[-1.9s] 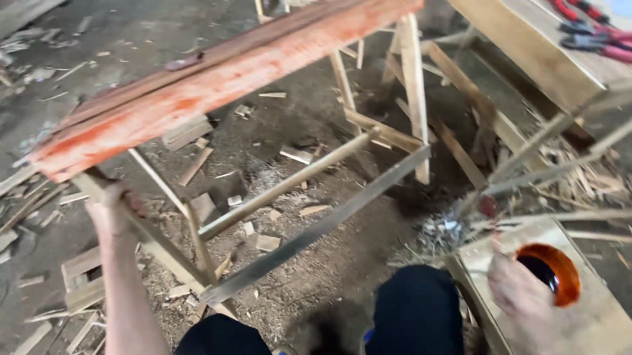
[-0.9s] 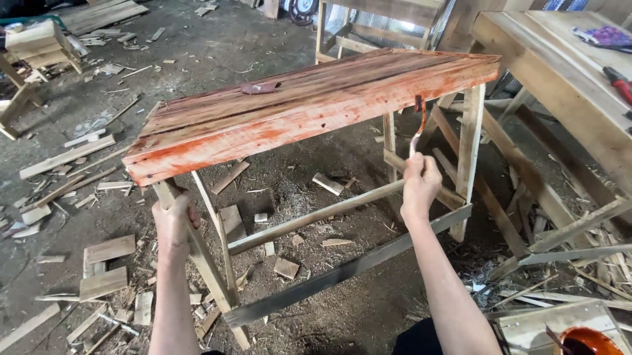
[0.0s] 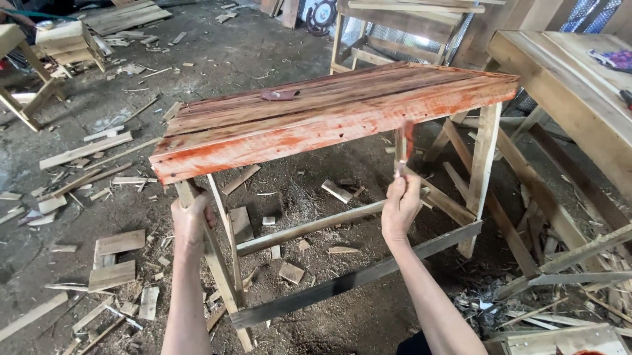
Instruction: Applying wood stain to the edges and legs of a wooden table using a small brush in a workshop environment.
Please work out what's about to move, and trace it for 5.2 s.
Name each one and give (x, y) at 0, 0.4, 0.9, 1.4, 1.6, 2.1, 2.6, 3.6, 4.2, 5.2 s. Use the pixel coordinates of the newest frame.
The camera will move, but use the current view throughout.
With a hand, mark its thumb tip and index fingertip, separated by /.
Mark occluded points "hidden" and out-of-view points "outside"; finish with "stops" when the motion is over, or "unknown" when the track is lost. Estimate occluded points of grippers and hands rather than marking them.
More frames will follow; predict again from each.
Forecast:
small stain-covered brush: (405, 153) (341, 167) (313, 167) (381, 146) (347, 157) (332, 169) (313, 202) (296, 180) (335, 142) (452, 132)
right hand: (399, 178)/(394, 183) (348, 187)/(343, 188) (325, 186)/(319, 186) (373, 177)/(375, 161) (346, 187)/(342, 178) (338, 192)/(333, 194) (317, 226)/(310, 232) (302, 206)/(297, 206) (338, 172)/(332, 169) (443, 157)/(436, 163)

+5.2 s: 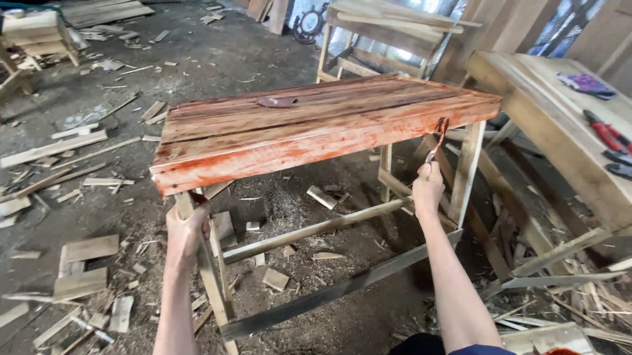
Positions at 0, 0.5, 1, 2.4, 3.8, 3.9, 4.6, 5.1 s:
small stain-covered brush: (436, 143) (458, 134) (410, 148) (259, 184) (259, 184) (247, 183) (306, 176) (284, 180)
left hand: (205, 207)/(204, 210) (206, 208)/(204, 215) (211, 207)/(209, 214) (216, 208)/(214, 208) (212, 211)/(210, 203) (210, 209)/(208, 204) (216, 205)/(210, 198) (218, 212)/(202, 207)
right hand: (428, 166)/(421, 171) (438, 159)/(436, 159) (403, 162)/(398, 167) (259, 216)/(251, 213) (264, 212)/(259, 211) (260, 205)/(255, 206) (310, 198)/(307, 199) (288, 202)/(285, 199)

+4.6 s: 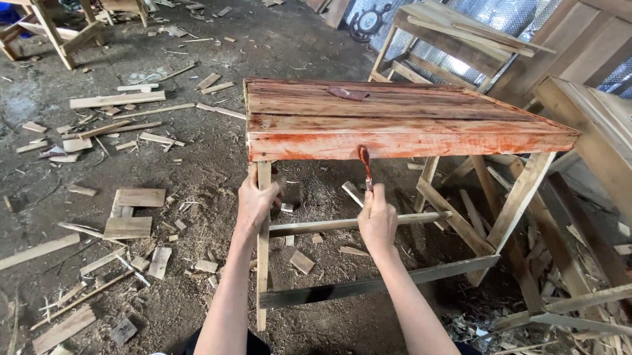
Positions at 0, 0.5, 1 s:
small stain-covered brush: (367, 172) (346, 171) (362, 173)
left hand: (286, 182)/(277, 174) (282, 189)/(266, 181) (271, 193)/(268, 187)
right hand: (368, 194)/(364, 194) (345, 193)/(343, 190) (367, 197)/(359, 192)

